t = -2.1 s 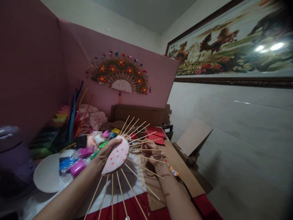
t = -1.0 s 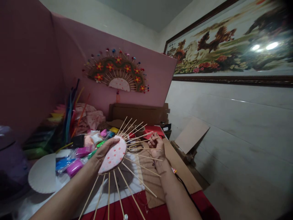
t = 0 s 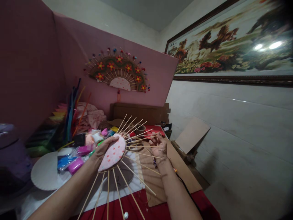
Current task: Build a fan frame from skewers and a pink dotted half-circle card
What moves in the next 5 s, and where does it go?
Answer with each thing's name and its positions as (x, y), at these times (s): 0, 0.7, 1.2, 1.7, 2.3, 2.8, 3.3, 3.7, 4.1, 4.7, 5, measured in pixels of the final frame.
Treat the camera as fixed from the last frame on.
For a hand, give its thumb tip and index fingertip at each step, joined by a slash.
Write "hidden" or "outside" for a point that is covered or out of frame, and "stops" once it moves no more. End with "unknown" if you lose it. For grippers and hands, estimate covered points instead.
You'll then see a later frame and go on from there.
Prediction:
jute twine: (141, 141) (140, 140) (140, 141) (134, 145) (137, 144) (137, 144) (136, 144) (135, 144) (133, 145) (135, 148) (134, 145)
left hand: (119, 140)/(121, 140) (117, 139)/(120, 137) (120, 138)/(124, 133) (120, 139)/(123, 137) (122, 139)/(124, 135) (122, 139)/(123, 136) (121, 138)/(124, 134) (121, 137)/(126, 132) stops
right hand: (157, 133)/(158, 135) (158, 134)/(159, 137) (156, 133)/(156, 137) (145, 142)/(138, 144) (148, 137)/(148, 144) unknown

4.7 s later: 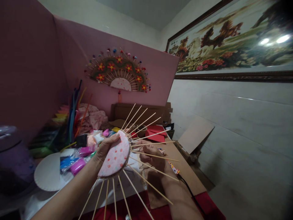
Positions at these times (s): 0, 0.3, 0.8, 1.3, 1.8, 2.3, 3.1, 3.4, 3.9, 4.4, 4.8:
pink dotted half-circle fan frame with skewers: (119, 156) (119, 156) (119, 156) (120, 156) (122, 157) (121, 157) (116, 153) (116, 153) (113, 148) stops
jute twine: (136, 149) (135, 146) (134, 146) (135, 147) (135, 147) (135, 146) (147, 139) (147, 138) (139, 141) (132, 145) (131, 146)
left hand: (121, 137)/(126, 131) (120, 137)/(125, 132) (121, 137)/(126, 132) (121, 137)/(127, 131) (124, 136)/(128, 135) (125, 146)/(128, 138) (124, 142)/(122, 138) (124, 141)/(123, 137) (116, 136)/(116, 130) (113, 135)/(116, 128) (113, 136)/(115, 131)
right hand: (143, 146)/(135, 148) (142, 144)/(136, 144) (141, 146)/(135, 142) (140, 150)/(137, 147) (141, 149)/(134, 146) (142, 150)/(136, 147) (164, 131)/(165, 134) (167, 131)/(167, 137) (153, 141)/(155, 145) (142, 156)/(145, 158) (138, 164)/(141, 162)

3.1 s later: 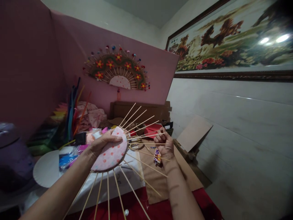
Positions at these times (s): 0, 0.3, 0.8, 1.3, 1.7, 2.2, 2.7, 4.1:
pink dotted half-circle fan frame with skewers: (115, 151) (115, 150) (112, 146) (110, 144) (110, 144) (111, 144) (113, 145) (116, 148)
jute twine: (146, 137) (145, 136) (138, 139) (131, 143) (130, 144) (130, 144) (126, 141) (129, 143)
left hand: (122, 140)/(121, 136) (122, 139)/(122, 135) (115, 134)/(115, 128) (111, 133)/(115, 126) (112, 134)/(114, 129) (112, 133)/(114, 128) (115, 134)/(119, 124) (118, 134)/(120, 129)
right hand: (163, 129)/(163, 132) (166, 130)/(165, 135) (152, 138)/(154, 143) (140, 154)/(144, 155) (137, 161)/(140, 160) (137, 161)/(140, 160) (135, 146)/(125, 144) (131, 147)/(128, 144)

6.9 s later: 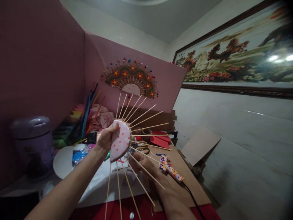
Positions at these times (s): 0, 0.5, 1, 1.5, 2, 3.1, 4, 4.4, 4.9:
pink dotted half-circle fan frame with skewers: (123, 141) (123, 140) (128, 138) (127, 135) (126, 137) (127, 136) (123, 136) (121, 134) (118, 135)
jute twine: (133, 149) (134, 147) (137, 145) (138, 143) (137, 143) (138, 146) (137, 145) (139, 143) (144, 143)
left hand: (121, 125)/(122, 122) (119, 124)/(123, 121) (125, 131)/(127, 127) (122, 125)/(130, 124) (125, 132)/(127, 129) (126, 131)/(129, 127) (123, 131)/(126, 128) (121, 130)/(123, 127) (118, 131)/(119, 128)
right hand: (130, 163)/(133, 166) (133, 152)/(134, 156) (136, 147)/(137, 149) (139, 146)/(139, 148) (139, 145)/(139, 148) (140, 149)/(137, 149) (139, 152)/(137, 150) (145, 146)/(145, 150) (162, 138)/(163, 145)

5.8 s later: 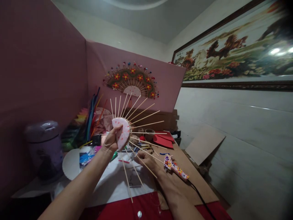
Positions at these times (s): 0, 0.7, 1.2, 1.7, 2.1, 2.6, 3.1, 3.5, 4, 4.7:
pink dotted half-circle fan frame with skewers: (124, 133) (125, 134) (123, 133) (127, 136) (128, 138) (127, 137) (125, 137) stops
jute twine: (136, 147) (138, 148) (142, 145) (139, 143) (140, 144) (141, 145) (141, 144) (143, 142) (147, 138) (148, 143)
left hand: (122, 127)/(126, 123) (124, 128)/(127, 125) (122, 127)/(125, 122) (126, 129)/(129, 126) (128, 132)/(130, 130) (126, 132)/(129, 129) (124, 131)/(126, 129) stops
right hand: (135, 158)/(139, 162) (137, 155)/(141, 161) (151, 145)/(149, 150) (143, 144)/(141, 147) (141, 147)/(140, 150) (146, 147)/(147, 152) (149, 145)/(152, 151) (154, 143)/(155, 148) (165, 138)/(164, 147) (167, 141)/(169, 146)

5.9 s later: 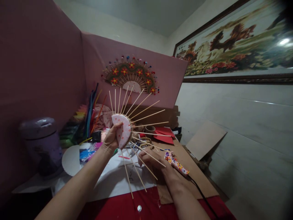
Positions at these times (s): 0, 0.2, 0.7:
right hand: (143, 162)/(142, 166) (142, 162)/(142, 166) (141, 150)/(135, 144)

